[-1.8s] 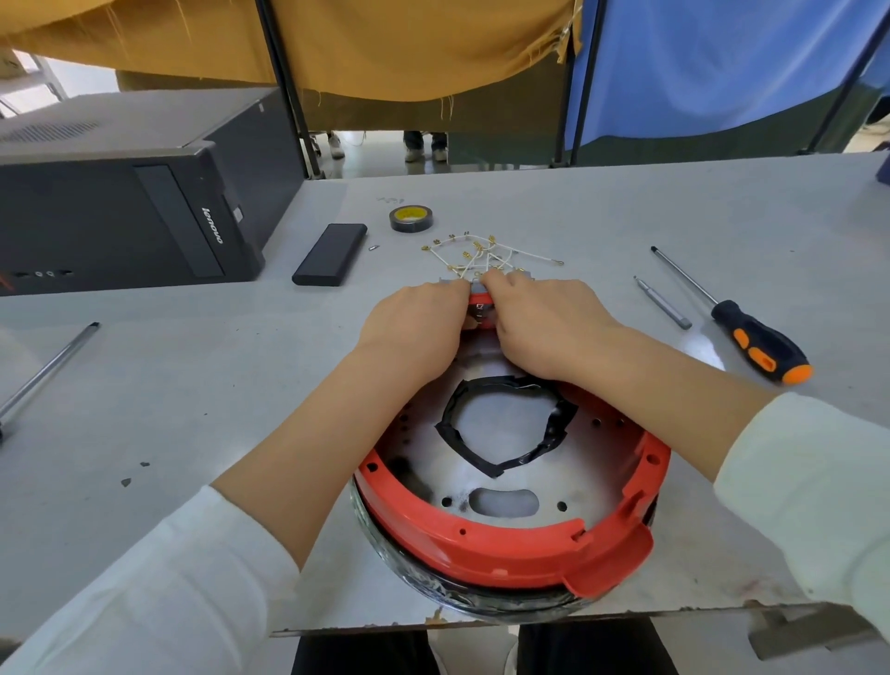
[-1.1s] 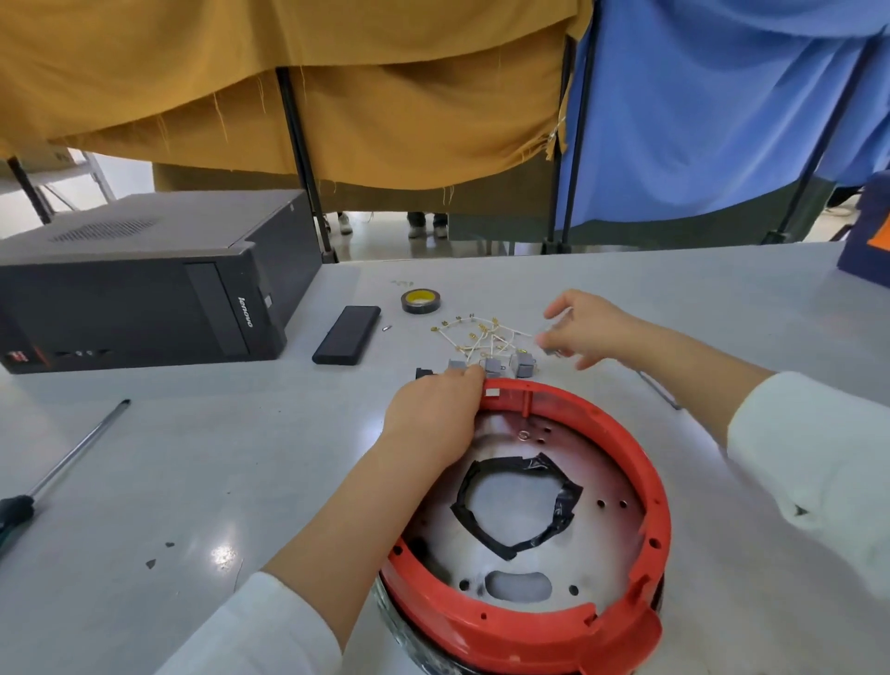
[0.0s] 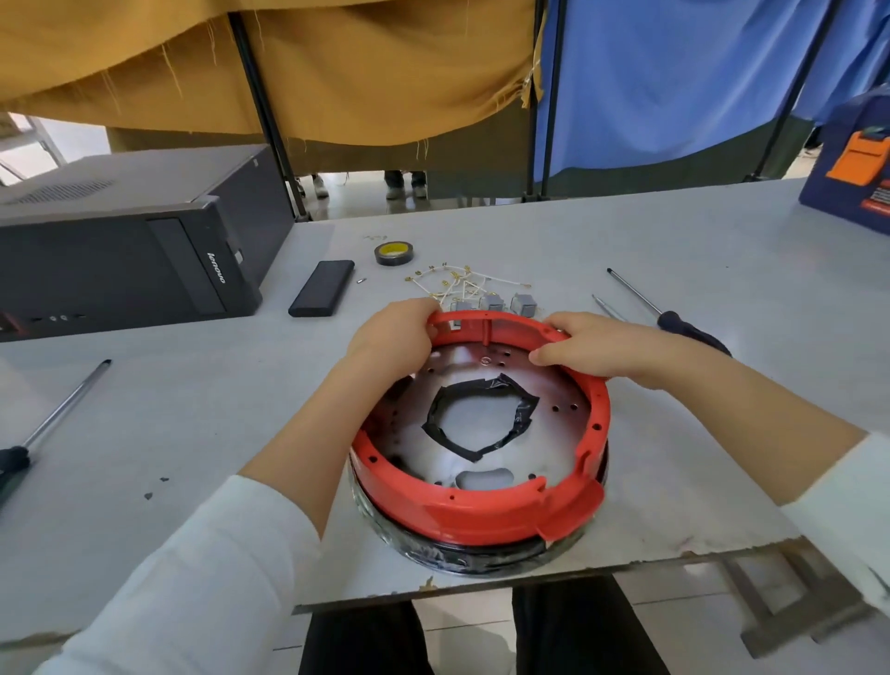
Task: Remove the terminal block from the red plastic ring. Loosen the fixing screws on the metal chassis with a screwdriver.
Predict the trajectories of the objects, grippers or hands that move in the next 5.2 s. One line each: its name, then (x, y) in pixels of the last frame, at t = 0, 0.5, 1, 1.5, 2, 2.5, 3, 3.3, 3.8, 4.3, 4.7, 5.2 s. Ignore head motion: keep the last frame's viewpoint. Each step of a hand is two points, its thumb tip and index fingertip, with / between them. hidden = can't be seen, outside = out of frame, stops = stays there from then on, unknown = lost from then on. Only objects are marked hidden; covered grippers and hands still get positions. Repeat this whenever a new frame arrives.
round metal chassis with red plastic ring: (480, 434) (473, 313) (454, 336) (492, 406) (504, 411) (508, 410) (509, 408) (507, 406) (503, 405) stops
navy and orange screwdriver: (673, 323) (673, 323) (673, 323) (673, 323) (621, 276) (660, 305) (564, 180) (557, 116) (461, 153) (448, 121) (453, 139) (460, 141)
left hand: (424, 325)/(433, 326) (402, 233)/(385, 185) (354, 309)/(376, 291) (378, 381)/(383, 319) (400, 341)/(418, 322) (404, 339)/(421, 321) (410, 342)/(426, 326) (413, 348)/(428, 332) (406, 344)/(433, 315) (403, 340)/(435, 309) stops
right hand: (526, 354)/(524, 347) (524, 227)/(533, 177) (491, 363)/(471, 255) (542, 316)/(530, 317) (619, 290)/(611, 302) (660, 322)/(671, 288) (555, 167)/(591, 142) outside/(591, 29) (418, 62)/(447, 71) (413, 78)/(437, 84) (423, 96)/(448, 94) (430, 96)/(455, 94)

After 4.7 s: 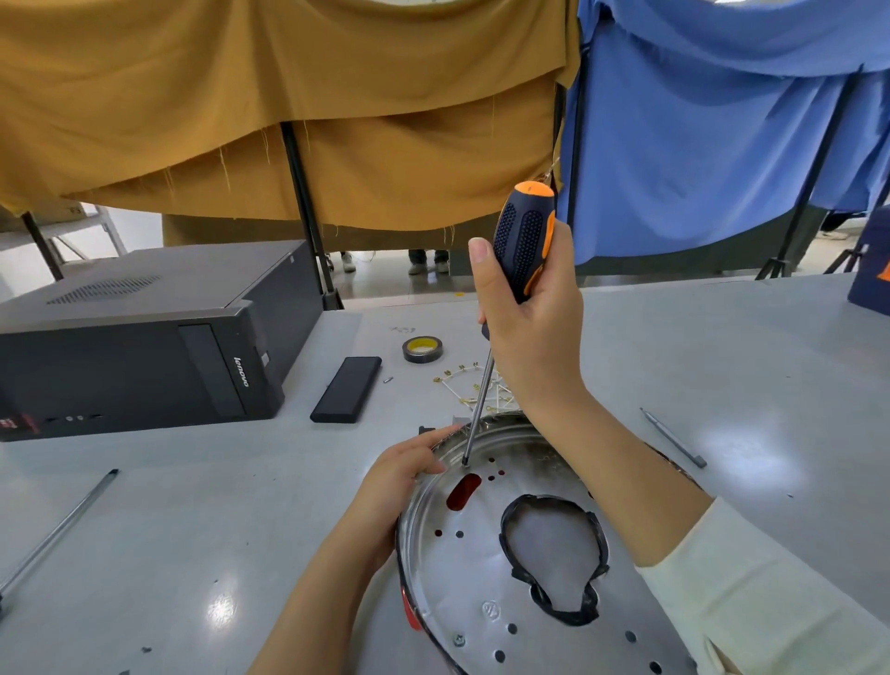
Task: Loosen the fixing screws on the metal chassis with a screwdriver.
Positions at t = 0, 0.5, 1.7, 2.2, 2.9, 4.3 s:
navy and orange screwdriver: (510, 285) (517, 286) (451, 278) (452, 278) (454, 279) (459, 283)
right hand: (477, 239)/(503, 235) (483, 237)/(510, 235) (418, 242)/(455, 218) (431, 269)/(471, 218) (425, 269)/(445, 230) (409, 252)/(449, 249)

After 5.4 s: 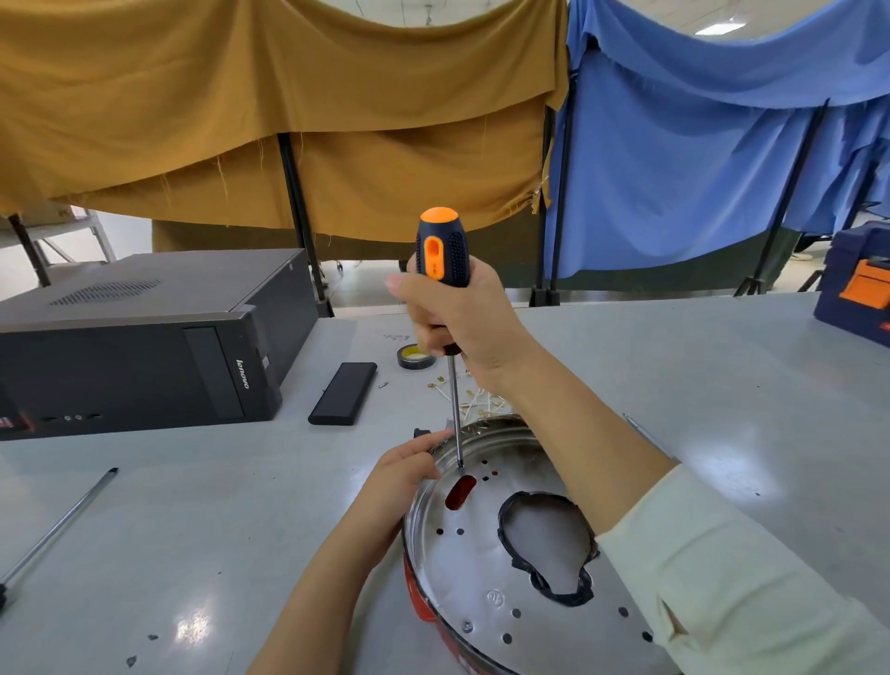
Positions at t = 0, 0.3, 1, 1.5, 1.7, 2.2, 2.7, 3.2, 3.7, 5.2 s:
navy and orange screwdriver: (446, 306) (468, 293) (455, 292) (454, 307) (475, 301) (480, 303) (483, 302) (473, 302) (471, 300) (479, 295)
right hand: (388, 283)/(423, 291) (425, 258)/(455, 254) (407, 262)/(438, 262) (402, 279)/(442, 269) (455, 254)/(457, 266) (477, 271)/(471, 272) (484, 271)/(468, 268) (474, 273)/(454, 281) stops

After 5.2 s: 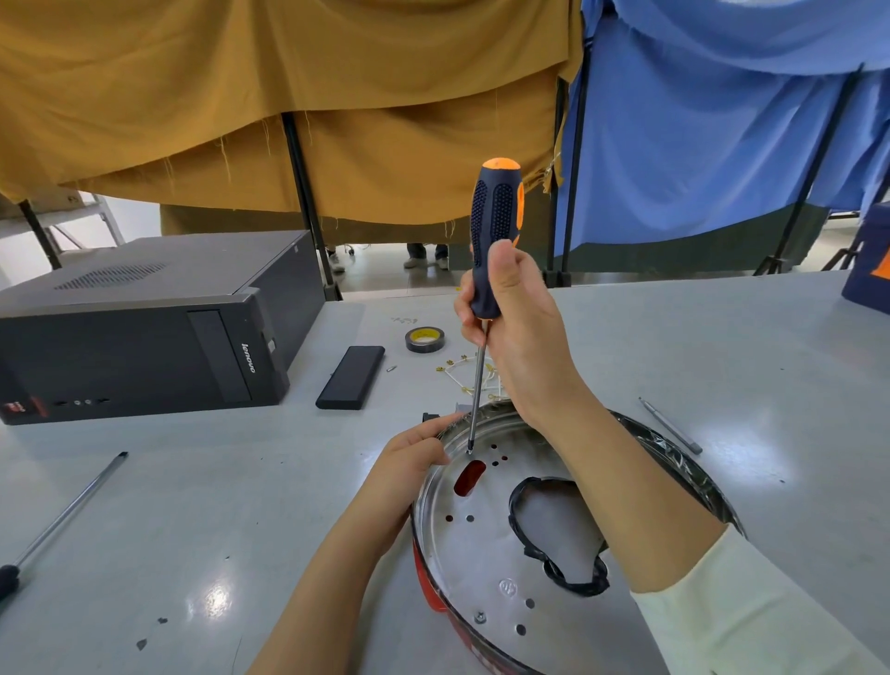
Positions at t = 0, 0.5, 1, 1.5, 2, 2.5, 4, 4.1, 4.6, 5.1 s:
navy and orange screwdriver: (489, 273) (488, 274) (488, 272) (487, 271) (497, 271) (527, 251) (553, 442) (551, 443) (546, 454) (545, 460)
small silver screw: (470, 451) (470, 452) (470, 452) (470, 451) (470, 451) (474, 448) hidden hidden (401, 371) hidden
left hand: (440, 466)/(479, 425) (439, 466)/(477, 424) (439, 466)/(475, 426) (440, 465)/(476, 424) (435, 461)/(464, 412) (468, 450)/(485, 429) (475, 422)/(473, 438) (489, 416)/(483, 428) (417, 389)/(414, 394) (411, 366)/(413, 369)
right hand: (484, 248)/(465, 260) (465, 261)/(473, 259) (474, 261)/(472, 260) (485, 253)/(463, 264) (502, 257)/(476, 255) (537, 238)/(498, 231) (542, 442)/(537, 431) (541, 443)/(536, 433) (549, 454)/(532, 441) (549, 454)/(533, 441)

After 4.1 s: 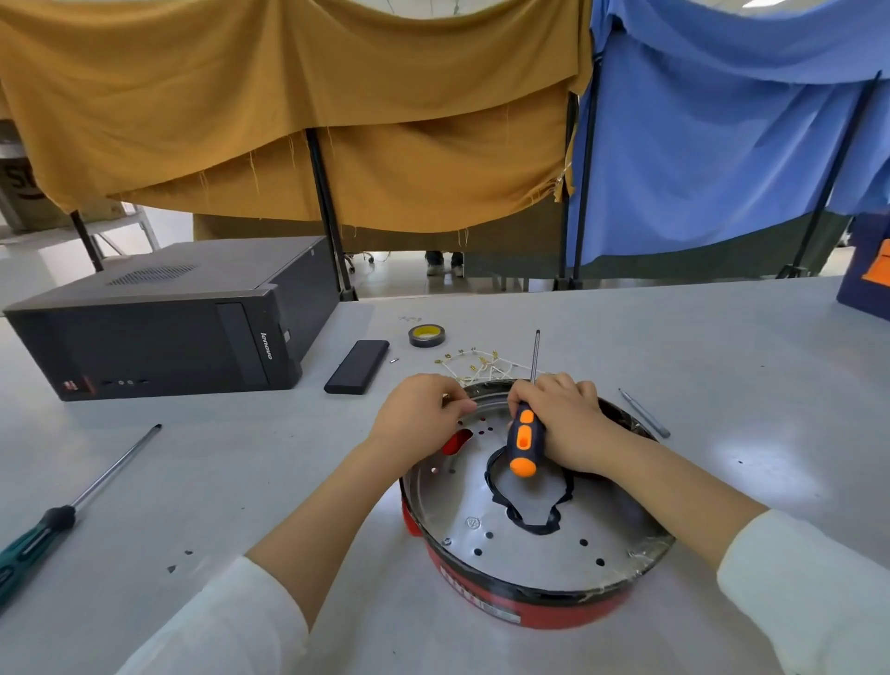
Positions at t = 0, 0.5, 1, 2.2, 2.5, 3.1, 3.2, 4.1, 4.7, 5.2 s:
round metal chassis with red plastic ring: (533, 498) (531, 504) (534, 502) (530, 495) (520, 497) (536, 518) (535, 516) (524, 512) stops
navy and orange screwdriver: (527, 422) (521, 430) (519, 435) (573, 401) (556, 394) (536, 419) (536, 416) (562, 287) (571, 290) (551, 278)
left hand: (471, 395)/(466, 406) (413, 375)/(411, 379) (411, 358)/(413, 361) (417, 427)/(431, 391) (450, 400)/(458, 364) (479, 419)/(460, 396) (484, 412)/(459, 384) (460, 413)/(453, 385) stops
right hand: (519, 422)/(513, 411) (525, 431)/(508, 417) (525, 431)/(508, 417) (568, 422)/(554, 398) (549, 422)/(537, 397) (528, 429)/(513, 414) (526, 426)/(510, 413) (528, 292)/(539, 329) (535, 288)/(538, 327) (514, 282)/(529, 323)

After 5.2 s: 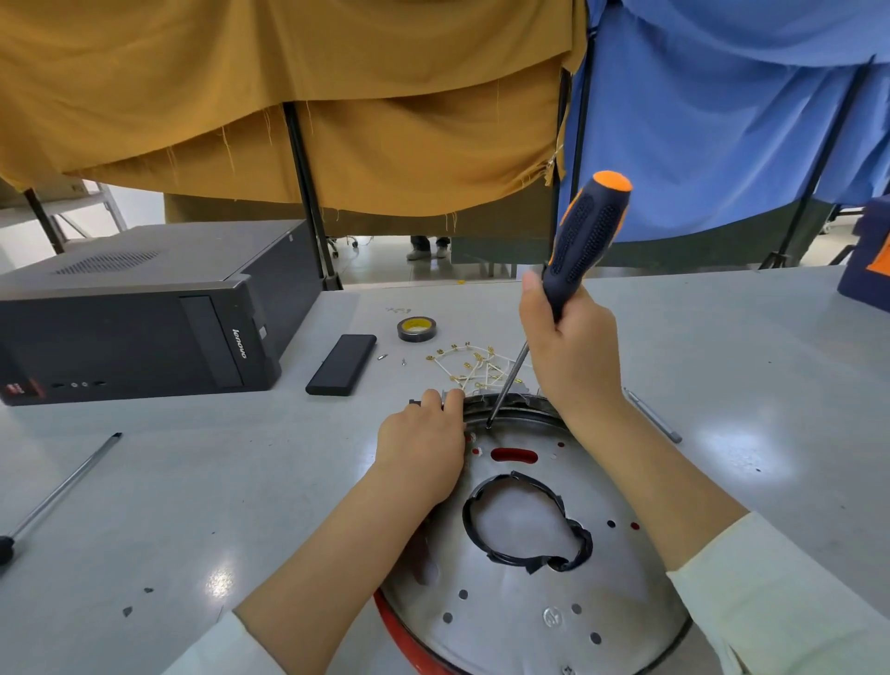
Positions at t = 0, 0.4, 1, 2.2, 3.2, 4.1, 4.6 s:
navy and orange screwdriver: (567, 274) (502, 260) (494, 261) (499, 252) (520, 245) (496, 254) (486, 261)
left hand: (452, 419)/(454, 385) (459, 415)/(454, 385) (476, 421)/(464, 384) stops
right hand: (525, 278)/(541, 325) (478, 263)/(491, 303) (455, 275)/(484, 301) (451, 257)/(493, 257) (469, 201)/(503, 218) (452, 247)/(488, 266) (441, 264)/(480, 266)

